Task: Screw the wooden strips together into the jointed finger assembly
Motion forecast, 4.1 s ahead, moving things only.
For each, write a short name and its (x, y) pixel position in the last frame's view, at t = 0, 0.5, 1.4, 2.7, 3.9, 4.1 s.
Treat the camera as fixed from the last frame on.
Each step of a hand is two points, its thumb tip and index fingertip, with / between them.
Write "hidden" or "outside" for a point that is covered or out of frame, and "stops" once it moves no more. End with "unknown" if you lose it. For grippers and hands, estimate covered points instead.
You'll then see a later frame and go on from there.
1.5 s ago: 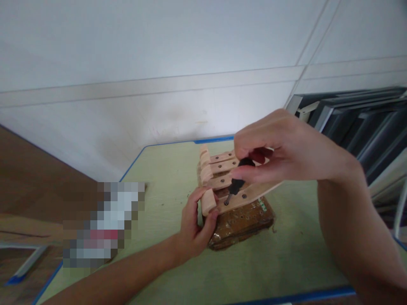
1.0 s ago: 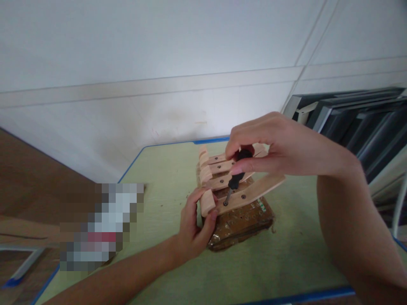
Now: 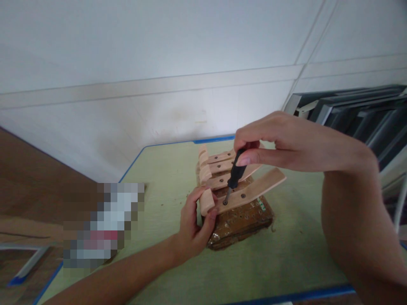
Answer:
right hand: (235, 161)/(244, 164) (225, 154)/(266, 157) (236, 165)/(236, 174) (246, 162)/(225, 163) (222, 172)/(237, 168) (235, 170)/(220, 167)

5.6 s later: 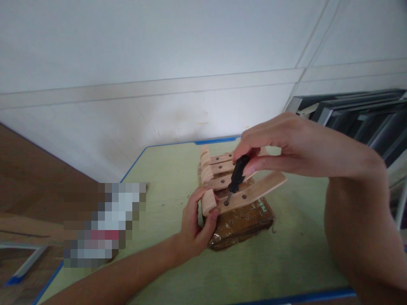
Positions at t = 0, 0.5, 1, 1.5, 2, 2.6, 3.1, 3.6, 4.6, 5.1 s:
right hand: (241, 169)/(237, 175) (234, 169)/(245, 165) (230, 156)/(268, 158) (245, 163)/(234, 164) (250, 159)/(232, 163) (245, 162)/(238, 166) (242, 162)/(244, 162) (235, 161)/(248, 163) (243, 170)/(231, 170) (245, 169)/(232, 172)

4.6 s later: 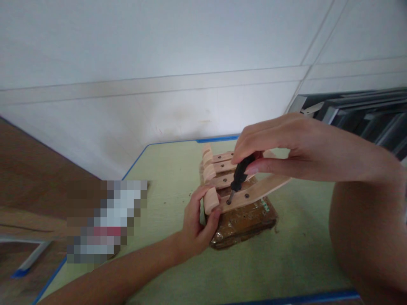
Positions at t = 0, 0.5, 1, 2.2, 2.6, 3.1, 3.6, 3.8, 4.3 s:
right hand: (245, 170)/(233, 170) (248, 169)/(234, 172) (245, 170)/(238, 176) (230, 162)/(255, 160) (227, 158)/(264, 163) (250, 162)/(233, 168) (247, 164)/(234, 169) (246, 166)/(239, 167) (239, 166)/(244, 166)

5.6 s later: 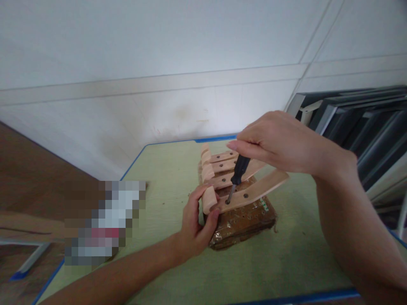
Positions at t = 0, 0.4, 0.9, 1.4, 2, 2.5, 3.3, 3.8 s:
right hand: (225, 146)/(261, 153) (236, 170)/(228, 169) (250, 162)/(231, 165) (247, 165)/(240, 167) (243, 169)/(246, 169) (241, 172)/(249, 170) (230, 168)/(256, 157) (224, 156)/(255, 154)

